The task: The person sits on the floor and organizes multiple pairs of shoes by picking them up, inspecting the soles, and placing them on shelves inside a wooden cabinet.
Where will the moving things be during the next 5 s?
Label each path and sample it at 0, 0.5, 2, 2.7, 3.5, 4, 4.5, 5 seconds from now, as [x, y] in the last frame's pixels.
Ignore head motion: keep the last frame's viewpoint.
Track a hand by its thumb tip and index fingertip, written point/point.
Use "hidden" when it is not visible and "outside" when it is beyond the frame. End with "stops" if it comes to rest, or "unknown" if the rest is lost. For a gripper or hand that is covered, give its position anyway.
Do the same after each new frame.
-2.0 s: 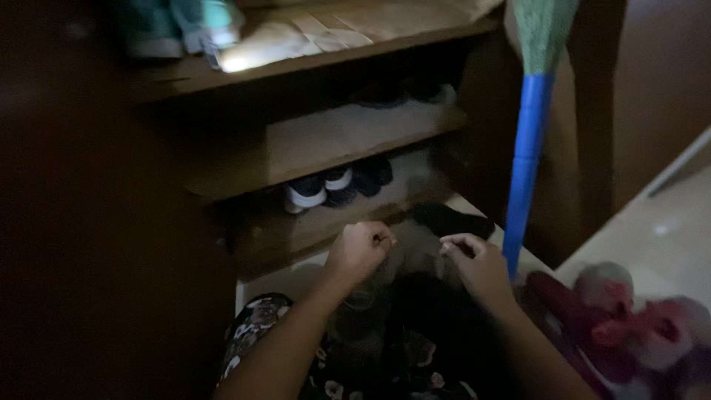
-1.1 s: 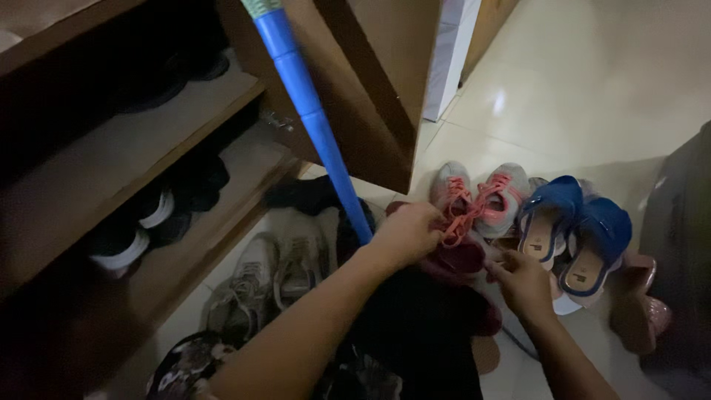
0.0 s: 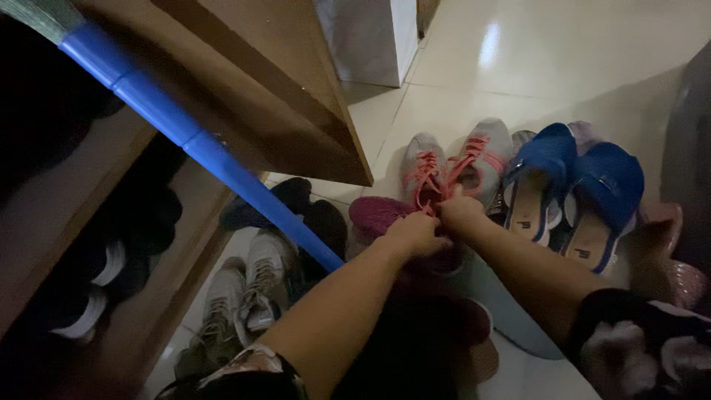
grey sneaker with pink laces: [425, 176] [428, 176] [162, 361] outside outside outside [160, 386] [161, 397]
grey sneaker with pink laces: [480, 167] [480, 160] [176, 362] outside outside outside [158, 383] [161, 396]
left hand: [449, 246]/[438, 232] [447, 232]/[440, 218] outside unknown
right hand: [439, 228]/[435, 210] [451, 193]/[454, 178] [261, 312]/[280, 279] outside outside outside/[205, 395] [195, 364]/[197, 367] [183, 366]/[189, 358]

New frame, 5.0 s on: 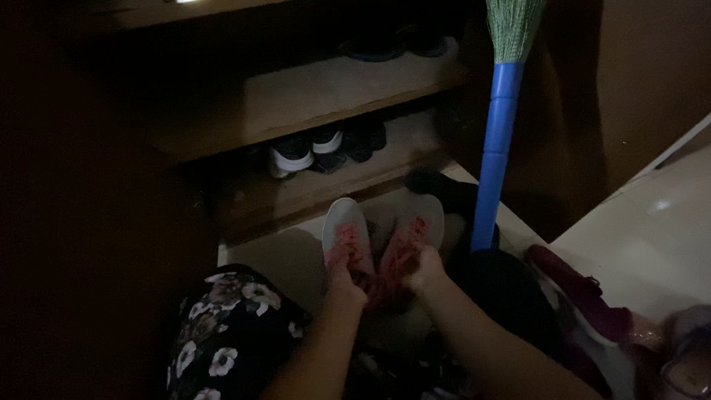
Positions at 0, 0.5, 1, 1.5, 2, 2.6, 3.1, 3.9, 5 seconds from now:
grey sneaker with pink laces: [348, 242] [351, 235] [362, 211] [367, 224] [352, 236] [336, 240] [304, 215] [339, 210] [330, 202]
grey sneaker with pink laces: [412, 241] [413, 235] [404, 220] [403, 215] [385, 230] [399, 231] [432, 211] [419, 206] [416, 204]
left hand: [344, 249]/[353, 255] [345, 242]/[353, 242] [348, 216]/[354, 219] [344, 232]/[352, 240] [380, 251]/[345, 215] [335, 225]/[320, 210] [246, 171]/[271, 176] [303, 144]/[320, 159] [299, 143]/[305, 146]
right hand: [410, 239]/[398, 239] [417, 232]/[408, 227] [425, 223]/[417, 225] [421, 233]/[407, 212] [400, 248]/[396, 207] [406, 195]/[413, 188] [469, 152]/[452, 162] [440, 127]/[427, 143] [452, 135]/[445, 139]

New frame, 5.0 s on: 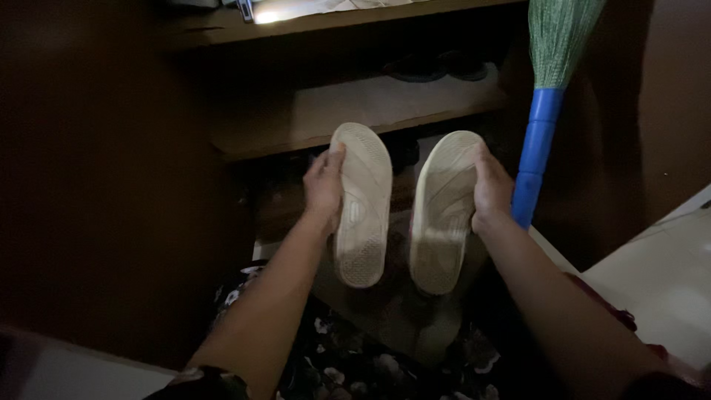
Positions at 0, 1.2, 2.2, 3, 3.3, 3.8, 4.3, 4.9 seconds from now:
grey sneaker with pink laces: [362, 203] [365, 211] [374, 193] [374, 194] [357, 192] [371, 205] [366, 206] [378, 210]
grey sneaker with pink laces: [443, 211] [418, 224] [444, 205] [448, 195] [448, 194] [422, 206] [431, 207] [432, 217]
left hand: [338, 147]/[342, 151] [359, 182]/[348, 178] [358, 151]/[359, 147] [354, 150]/[357, 148] [333, 142]/[344, 143] [342, 153]/[345, 153] [337, 160]/[332, 158] [365, 172]/[353, 161]
right hand: [482, 147]/[475, 151] [430, 187]/[436, 183] [483, 155]/[466, 151] [470, 145]/[465, 147] [484, 134]/[471, 136] [454, 148]/[458, 150] [465, 157]/[475, 157] [447, 166]/[447, 167]

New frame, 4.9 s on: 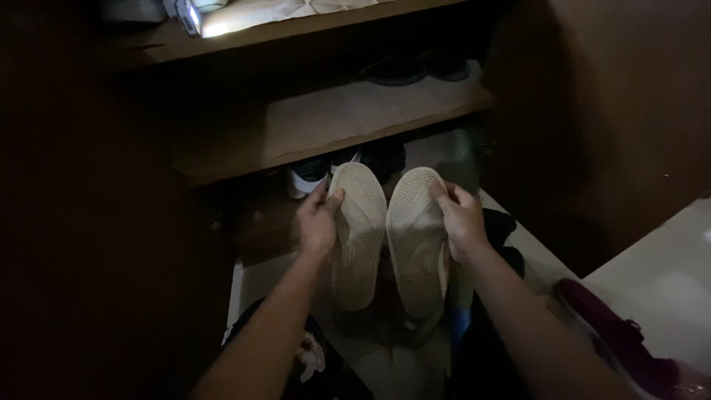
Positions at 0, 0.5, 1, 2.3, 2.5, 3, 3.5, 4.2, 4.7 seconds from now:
grey sneaker with pink laces: [357, 233] [355, 257] [366, 284] [366, 253] [370, 253] [368, 253] [369, 254] [368, 258] [376, 253]
grey sneaker with pink laces: [418, 240] [413, 235] [400, 253] [418, 274] [419, 275] [415, 267] [420, 262] [418, 273] [436, 266]
left hand: [339, 192]/[327, 179] [367, 267]/[364, 250] [338, 269]/[324, 240] [392, 281]/[387, 275] [391, 286]/[392, 273] [412, 274]/[396, 266] [406, 281]/[383, 270] [401, 276]/[390, 271] [412, 276]/[389, 278]
right hand: [432, 183]/[432, 183] [404, 239]/[421, 222] [418, 267]/[426, 256] [413, 268]/[418, 270] [425, 258]/[423, 266] [426, 265]/[429, 264] [432, 289]/[438, 288] [436, 259]/[444, 266] [464, 232]/[472, 239]

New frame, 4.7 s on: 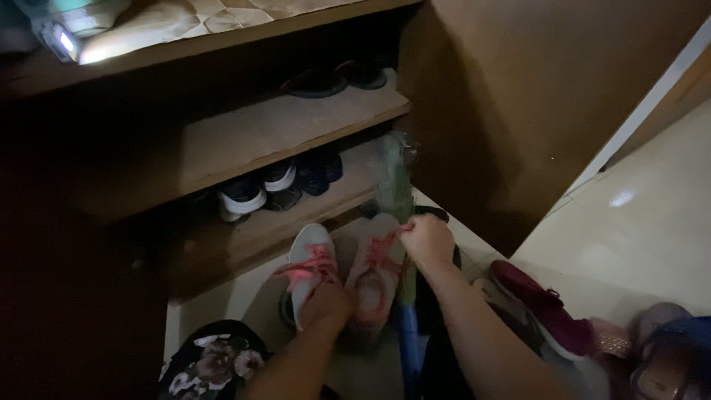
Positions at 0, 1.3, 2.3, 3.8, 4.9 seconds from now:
left hand: [354, 287]/[332, 294] [356, 306]/[336, 307] [344, 293]/[336, 292] [329, 267]/[315, 261] [299, 218]/[302, 207]
right hand: [398, 232]/[407, 237] [376, 211]/[374, 207] [365, 256]/[364, 227] [330, 312]/[328, 291] [325, 333]/[326, 325]

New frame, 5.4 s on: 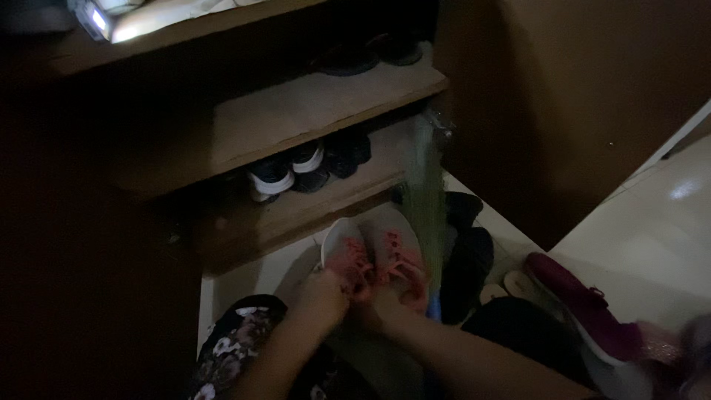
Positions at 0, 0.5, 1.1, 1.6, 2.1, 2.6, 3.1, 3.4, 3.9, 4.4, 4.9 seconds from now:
grey sneaker with pink laces: [347, 260] [342, 254] [342, 253] [347, 257] [342, 264] [340, 261] [340, 260] [335, 258] [343, 254] [335, 255] [323, 258]
grey sneaker with pink laces: [397, 258] [394, 258] [395, 256] [398, 258] [388, 259] [387, 257] [385, 254] [383, 250] [391, 251] [382, 255] [391, 243]
left hand: [339, 296]/[341, 291] [360, 279]/[354, 267] [348, 295]/[358, 278] [358, 313]/[360, 277] [371, 313]/[365, 295] [350, 322]/[352, 313] [356, 320]/[357, 316] [362, 315]/[363, 309] [346, 258]/[353, 263] [340, 262]/[350, 255] [304, 285]/[319, 275]
right hand: [356, 317]/[358, 310] [353, 318]/[357, 311] [350, 313]/[357, 307] [365, 298]/[371, 293] [382, 250]/[381, 259] [385, 252]/[373, 263] [380, 247]/[354, 250] [385, 257]/[359, 255] [385, 264]/[363, 258] [403, 260]/[385, 260] [420, 250]/[406, 252]

